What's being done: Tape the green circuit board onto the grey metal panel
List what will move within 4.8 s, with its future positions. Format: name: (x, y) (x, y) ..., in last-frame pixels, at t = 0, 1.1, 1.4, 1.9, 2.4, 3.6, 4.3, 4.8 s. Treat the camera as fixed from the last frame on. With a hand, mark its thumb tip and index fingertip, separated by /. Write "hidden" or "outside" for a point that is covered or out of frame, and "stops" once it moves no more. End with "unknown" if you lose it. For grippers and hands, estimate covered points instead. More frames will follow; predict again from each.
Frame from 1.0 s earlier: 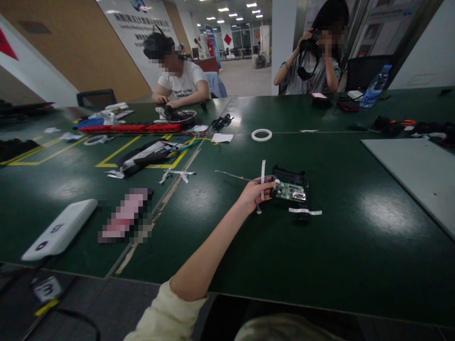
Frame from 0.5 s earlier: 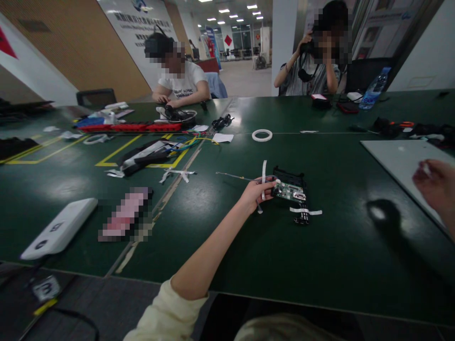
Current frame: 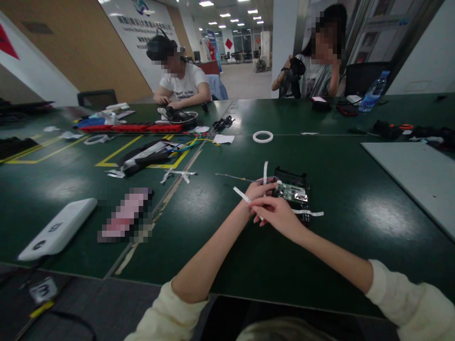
green circuit board in black bracket: (291, 192) (292, 191) (292, 188) (295, 181) (296, 176) (293, 180) (296, 187) (297, 192)
grey metal panel: (429, 182) (438, 183) (431, 187) (419, 195) (352, 197) (294, 197) stops
white tape strip: (308, 212) (308, 211) (307, 207) (308, 201) (310, 197) (309, 199) (309, 206) (310, 208)
white tape strip: (248, 202) (245, 197) (243, 195) (240, 193) (237, 190) (242, 196) (246, 199) (244, 191)
white tape strip: (265, 178) (263, 179) (261, 177) (259, 174) (258, 171) (258, 175) (264, 178) (263, 189)
left hand: (279, 185)/(277, 180) (277, 182)/(274, 177) (274, 181)/(272, 175) (271, 177)/(270, 172) (269, 174)/(268, 167) (271, 175)/(269, 171) (275, 181)/(275, 176) (263, 176)/(255, 172)
right hand: (253, 208)/(248, 207) (397, 181)/(413, 178) unknown

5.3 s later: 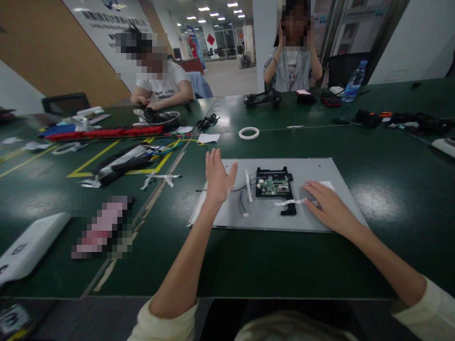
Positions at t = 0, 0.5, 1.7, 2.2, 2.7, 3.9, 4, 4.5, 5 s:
white tape strip: hidden hidden hidden hidden hidden (240, 208) (245, 212) (252, 219) (254, 219)
left hand: (236, 165)/(220, 149) (250, 181)/(240, 171) (270, 203)/(274, 184) (270, 203)/(274, 184) unknown
right hand: (308, 202)/(303, 188) (308, 204)/(302, 190) (314, 204)/(302, 196) (310, 205)/(303, 200) (302, 209)/(297, 205) (303, 203)/(300, 201) stops

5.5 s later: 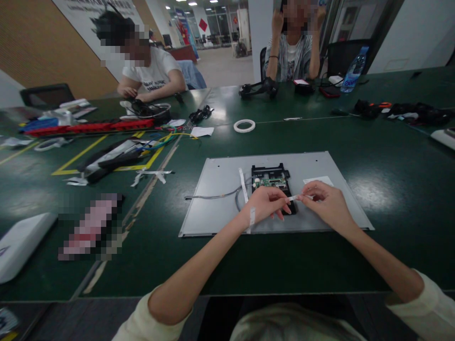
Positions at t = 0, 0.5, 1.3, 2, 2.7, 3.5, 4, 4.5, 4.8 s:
white tape strip: (252, 218) (254, 220) (263, 221) (273, 229) (277, 230) (268, 223) (270, 219) (270, 210) (293, 155)
left hand: (291, 201)/(289, 207) (289, 200)/(290, 205) (285, 200)/(280, 208) (284, 203)/(280, 208) (284, 203)/(279, 207) (273, 204)/(267, 206) stops
right hand: (300, 198)/(302, 194) (303, 196)/(303, 193) (300, 199)/(299, 199) (300, 201)/(298, 200) (299, 201)/(298, 201) (311, 199)/(305, 189) (291, 225)/(284, 199) (297, 207)/(287, 204) (311, 167)/(310, 162)

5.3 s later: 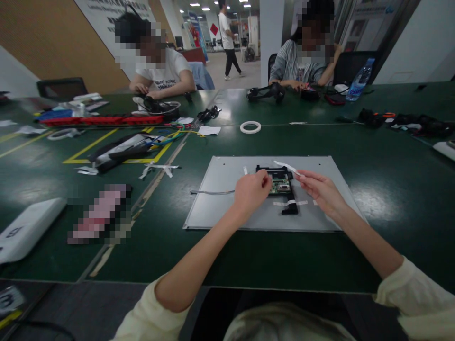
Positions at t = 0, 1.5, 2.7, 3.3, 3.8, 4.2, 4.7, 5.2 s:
white tape strip: (246, 171) (246, 171) (246, 171) (246, 171) (246, 171) (252, 187) (243, 190) (233, 189)
left hand: (269, 180)/(267, 184) (272, 174)/(282, 169) (273, 172)/(282, 168) (273, 172)/(282, 169) (247, 160)/(251, 155) (246, 173)/(248, 172) (242, 169)/(243, 168) (245, 168)/(245, 167)
right hand: (301, 179)/(298, 172) (299, 180)/(294, 177) (301, 191)/(293, 187) (303, 193)/(292, 188) (309, 189)/(298, 184) (308, 190)/(297, 185) (303, 192)/(291, 186) (261, 201)/(246, 192)

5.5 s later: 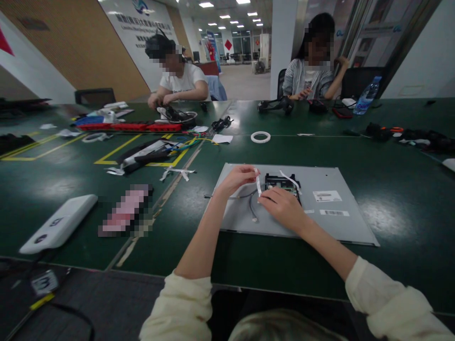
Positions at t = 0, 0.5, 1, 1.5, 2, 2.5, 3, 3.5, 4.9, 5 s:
white tape strip: (259, 186) (264, 177) (264, 178) (259, 180) (259, 182) (260, 186) (260, 188) (260, 191) stops
left hand: (258, 175)/(259, 174) (256, 171)/(259, 171) (249, 195)/(256, 181) (251, 183)/(256, 179) (254, 184)/(260, 180) (258, 190)/(264, 180) (259, 200)/(264, 179) (260, 206)/(264, 180) (245, 176)/(247, 175) (245, 176)/(248, 175)
right hand: (265, 204)/(260, 202) (271, 197)/(263, 194) (270, 198)/(262, 194) (262, 200)/(256, 199) (263, 198)/(256, 197) (261, 204)/(258, 204) (261, 212)/(258, 212) (260, 219)/(257, 218) (248, 242)/(243, 242) (251, 238)/(246, 236)

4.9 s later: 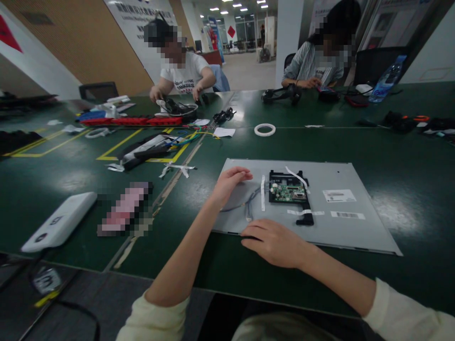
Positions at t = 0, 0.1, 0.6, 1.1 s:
right hand: (250, 248)/(244, 247) (253, 244)/(248, 241) (330, 209)/(324, 189) (331, 208)/(325, 189)

